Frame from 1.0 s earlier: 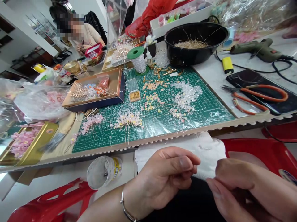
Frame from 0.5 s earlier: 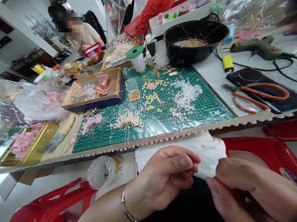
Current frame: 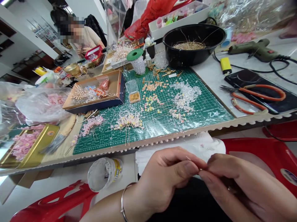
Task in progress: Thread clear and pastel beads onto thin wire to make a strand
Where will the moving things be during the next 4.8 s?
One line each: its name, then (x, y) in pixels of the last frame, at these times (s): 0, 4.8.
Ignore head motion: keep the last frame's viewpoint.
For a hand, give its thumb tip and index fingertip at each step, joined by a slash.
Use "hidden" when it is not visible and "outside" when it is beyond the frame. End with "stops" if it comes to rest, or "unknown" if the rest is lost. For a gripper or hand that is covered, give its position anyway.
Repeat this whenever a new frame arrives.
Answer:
wire sprig with pastel and clear beads: (200, 168) (176, 163)
left hand: (201, 166)/(204, 170) (192, 183)/(178, 156)
right hand: (203, 173)/(212, 185) (196, 179)/(196, 180)

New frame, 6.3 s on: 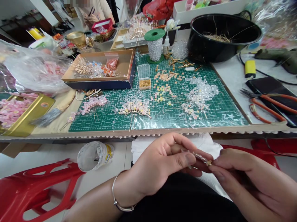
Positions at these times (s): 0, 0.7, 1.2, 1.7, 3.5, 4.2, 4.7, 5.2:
wire sprig with pastel and clear beads: (202, 159) (200, 154) (195, 151) (195, 151) (204, 170) (195, 163) (197, 171) (201, 144)
left hand: (203, 155)/(196, 152) (207, 151)/(195, 147) (197, 146)/(191, 144) (200, 145)/(190, 143) (224, 166)/(198, 154) (210, 165)/(192, 151) (221, 174)/(196, 161) (206, 145)/(192, 141)
right hand: (211, 171)/(213, 167) (204, 155)/(204, 165) (202, 155)/(203, 162) (202, 157)/(202, 160) (227, 165)/(204, 158) (213, 160)/(198, 160) (196, 145)/(201, 151) (202, 156)/(202, 149)

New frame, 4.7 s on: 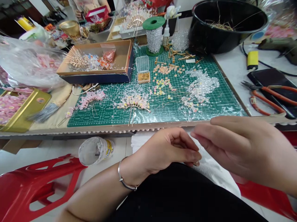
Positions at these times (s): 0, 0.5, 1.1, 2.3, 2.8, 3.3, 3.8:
wire sprig with pastel and clear beads: (196, 162) (201, 135) (235, 159) (207, 125) (209, 140) (209, 154) (204, 147)
left hand: (220, 163)/(195, 152) (206, 135)/(192, 132) (210, 142)/(212, 160) (206, 127)/(202, 129) (212, 136)/(204, 143) (222, 153)/(207, 157) (211, 145)/(196, 150)
right hand: (196, 137)/(200, 142) (201, 147)/(202, 141) (232, 154)/(220, 159) (209, 126)/(207, 136) (211, 139)/(209, 145) (207, 148)/(207, 150) (215, 148)/(214, 154)

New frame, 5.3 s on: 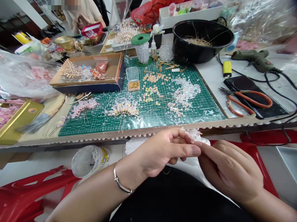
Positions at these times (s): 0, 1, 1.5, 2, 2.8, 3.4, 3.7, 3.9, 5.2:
wire sprig with pastel and clear beads: (193, 135) (186, 155) (183, 145) (184, 145) (177, 158) (177, 154) (175, 148) (171, 146) (175, 148)
left hand: (212, 151)/(191, 145) (185, 156)/(177, 162) (181, 149)/(175, 155) (183, 147)/(178, 157) (177, 160)/(168, 157) (180, 158)/(171, 153) (175, 150)/(172, 151) (170, 148)/(170, 151) (166, 148)/(162, 154)
right hand: (199, 149)/(192, 143) (192, 153)/(192, 160) (201, 155)/(185, 151) (183, 149)/(180, 157) (179, 156)/(182, 165) (181, 148)/(180, 154) (179, 144)/(177, 149) (174, 141)/(174, 146) (175, 152)/(176, 162)

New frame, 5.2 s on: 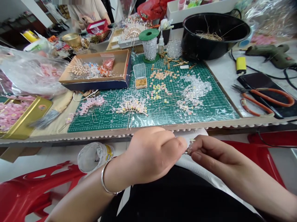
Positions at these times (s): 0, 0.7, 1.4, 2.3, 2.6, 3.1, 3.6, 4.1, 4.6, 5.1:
wire sprig with pastel and clear beads: (190, 147) (195, 159) (190, 141) (172, 140) (141, 147) (125, 143) (126, 142) (118, 143) (121, 144) (128, 145)
left hand: (181, 146)/(175, 152) (191, 151)/(188, 149) (194, 153)/(194, 147) (161, 143)/(170, 137) (142, 143)/(154, 152) (114, 142)/(135, 158) (116, 141)/(139, 154) (110, 142)/(125, 157) (113, 143)/(130, 159) (123, 146)/(137, 159)
right hand: (190, 150)/(189, 161) (196, 161)/(199, 163) (196, 151)/(193, 148) (175, 147)/(178, 152) unknown

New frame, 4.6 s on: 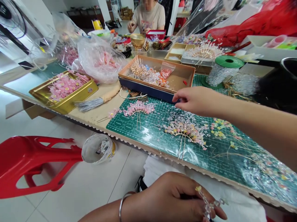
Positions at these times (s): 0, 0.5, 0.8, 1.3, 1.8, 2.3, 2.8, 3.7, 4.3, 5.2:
wire sprig with pastel and clear beads: (209, 204) (214, 206) (216, 207) (225, 215) outside outside outside (190, 102) outside outside
thin wire strand with clear beads: hidden (172, 118) (171, 115) (189, 85) (247, 150) hidden outside outside outside outside
left hand: (224, 214)/outside (228, 220)/outside (229, 217)/outside outside outside/(253, 220) unknown
right hand: (174, 105)/(175, 102) (166, 116)/(165, 111) (164, 111)/(165, 107) (194, 66)/(192, 71) unknown

